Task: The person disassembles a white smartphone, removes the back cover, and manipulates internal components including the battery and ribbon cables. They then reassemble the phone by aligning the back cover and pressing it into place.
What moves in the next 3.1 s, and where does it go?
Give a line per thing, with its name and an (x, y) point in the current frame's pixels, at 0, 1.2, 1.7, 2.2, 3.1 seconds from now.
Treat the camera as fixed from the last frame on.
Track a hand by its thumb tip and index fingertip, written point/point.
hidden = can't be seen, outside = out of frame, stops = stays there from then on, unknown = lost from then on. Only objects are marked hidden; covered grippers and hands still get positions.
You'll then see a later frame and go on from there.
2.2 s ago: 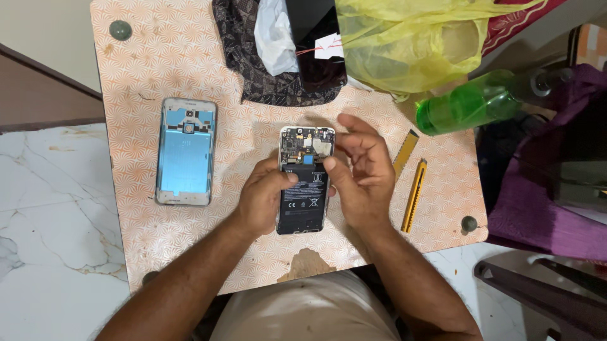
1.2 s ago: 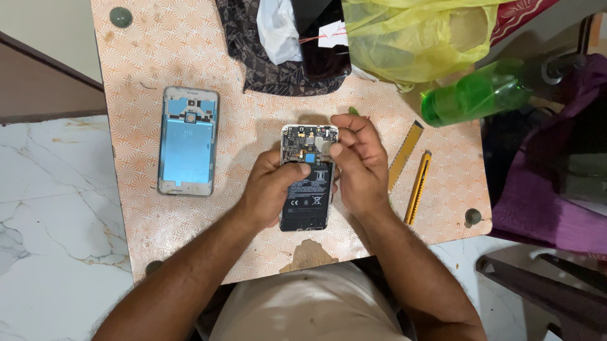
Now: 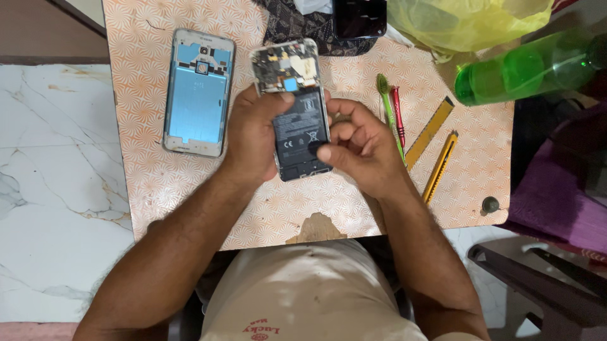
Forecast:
opened smartphone with exposed battery and circuit board: (294, 111) (326, 172) (319, 185) (333, 179) (327, 173)
blue and white phone back cover: (198, 93) (202, 108) (204, 118) (331, 66) (351, 143)
left hand: (286, 100)/(306, 92) (344, 147)/(346, 129) (339, 149)/(340, 137) (338, 154)/(330, 133) (319, 124)/(321, 131)
right hand: (322, 154)/(323, 104) (230, 114)/(228, 94) (216, 89)/(204, 54) (374, 63)/(367, 38) (382, 148)/(377, 122)

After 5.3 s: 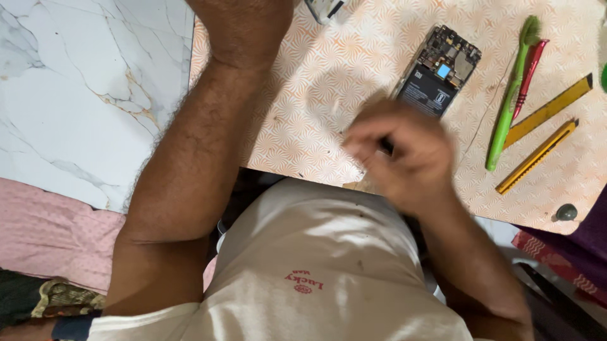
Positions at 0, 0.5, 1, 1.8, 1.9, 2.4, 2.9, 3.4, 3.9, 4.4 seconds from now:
right hand: (354, 139)/(353, 129) (298, 174)/(290, 160) (374, 93)/(374, 86) (426, 67)/(415, 54) (427, 74)/(428, 51) (328, 96)/(397, 11) (341, 79)/outside (342, 80)/(404, 13) (382, 43)/(415, 9) (360, 112)/(363, 106)

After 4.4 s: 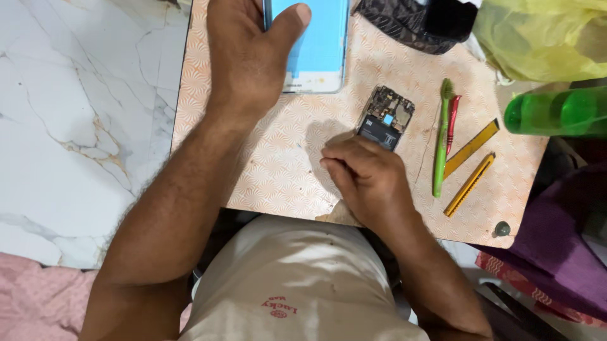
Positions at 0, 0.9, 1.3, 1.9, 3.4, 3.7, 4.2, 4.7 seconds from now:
blue and white phone back cover: (311, 33) (318, 12) (326, 16) (354, 69) (349, 94) (345, 98) stops
left hand: (307, 8)/(297, 13) (313, 19)/outside (319, 37)/outside (345, 81)/(367, 55) (359, 61)/(378, 43) (357, 63)/(376, 50) (359, 63)/(375, 52) (359, 77)/(374, 38)
right hand: (325, 160)/(327, 156) (303, 153)/(305, 139) (342, 139)/(350, 138) (379, 94)/(382, 78) (397, 89)/(391, 78) (392, 89)/(383, 79) (389, 90)/(389, 78) (380, 90)/(376, 87)

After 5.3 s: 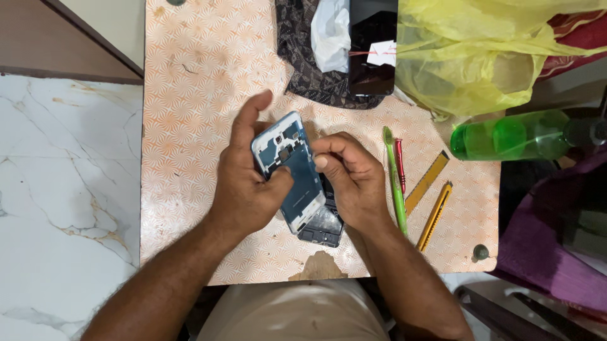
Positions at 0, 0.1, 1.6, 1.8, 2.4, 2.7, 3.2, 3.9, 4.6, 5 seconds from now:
blue and white phone back cover: (289, 171) (287, 171) (239, 193) (245, 196) (255, 217) (253, 227) (251, 228) (254, 232) (256, 238) (252, 238)
left hand: (281, 170)/(264, 99) (280, 167)/(271, 105) (213, 186)/(186, 152) (217, 186)/(192, 155) (229, 208)/(232, 187) (229, 217)/(230, 193) (229, 216)/(228, 202) (227, 218)/(231, 207) (226, 220)/(229, 214) (225, 218)/(230, 214)
right hand: (317, 160)/(314, 151) (319, 158)/(316, 152) (279, 184)/(273, 184) (285, 182)/(282, 183) (277, 205)/(268, 199) (271, 204)/(277, 198) (268, 210)/(282, 201) (275, 209)/(290, 195) (280, 202)/(295, 186) (267, 212)/(281, 205)

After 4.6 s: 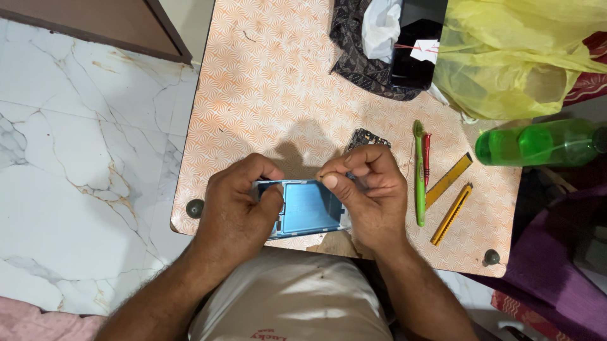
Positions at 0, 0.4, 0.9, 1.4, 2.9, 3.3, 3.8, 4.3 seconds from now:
blue and white phone back cover: (302, 207) (300, 206) (306, 205) (316, 203) (307, 209) (306, 208) (307, 208) (310, 210)
left hand: (275, 187)/(278, 182) (274, 185)/(279, 182) (280, 184)/(281, 180) (275, 184)/(276, 177) (294, 186)/(293, 184) (295, 189)/(291, 189) (297, 188)/(291, 191) (296, 193)/(304, 185)
right hand: (329, 178)/(346, 164) (317, 184)/(335, 179) (318, 183)/(336, 172) (350, 158)/(367, 149) (308, 185)/(320, 187) (308, 182)/(320, 184) (307, 184)/(318, 186) (311, 184)/(324, 186)

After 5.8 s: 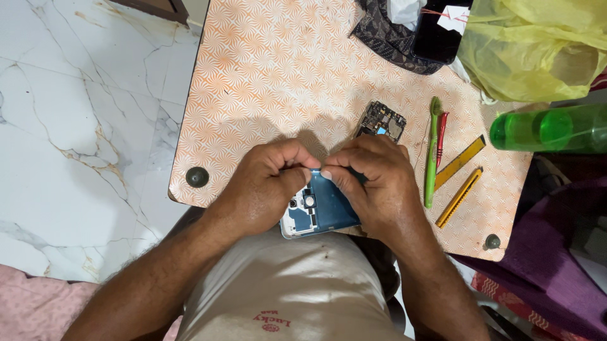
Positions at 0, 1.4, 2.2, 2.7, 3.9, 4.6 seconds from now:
blue and white phone back cover: (330, 201) (329, 206) (328, 209) (326, 208) (326, 190) (318, 183)
left hand: (306, 174)/(317, 173) (305, 178)/(317, 179) (306, 181)/(317, 182) (306, 180)/(315, 182) (309, 171)/(331, 130) (324, 134)/(332, 132)
right hand: (323, 171)/(329, 164) (332, 180)/(330, 174) (325, 185)/(330, 178) (322, 186)/(329, 178) (335, 165)/(331, 170) (338, 159)/(330, 167)

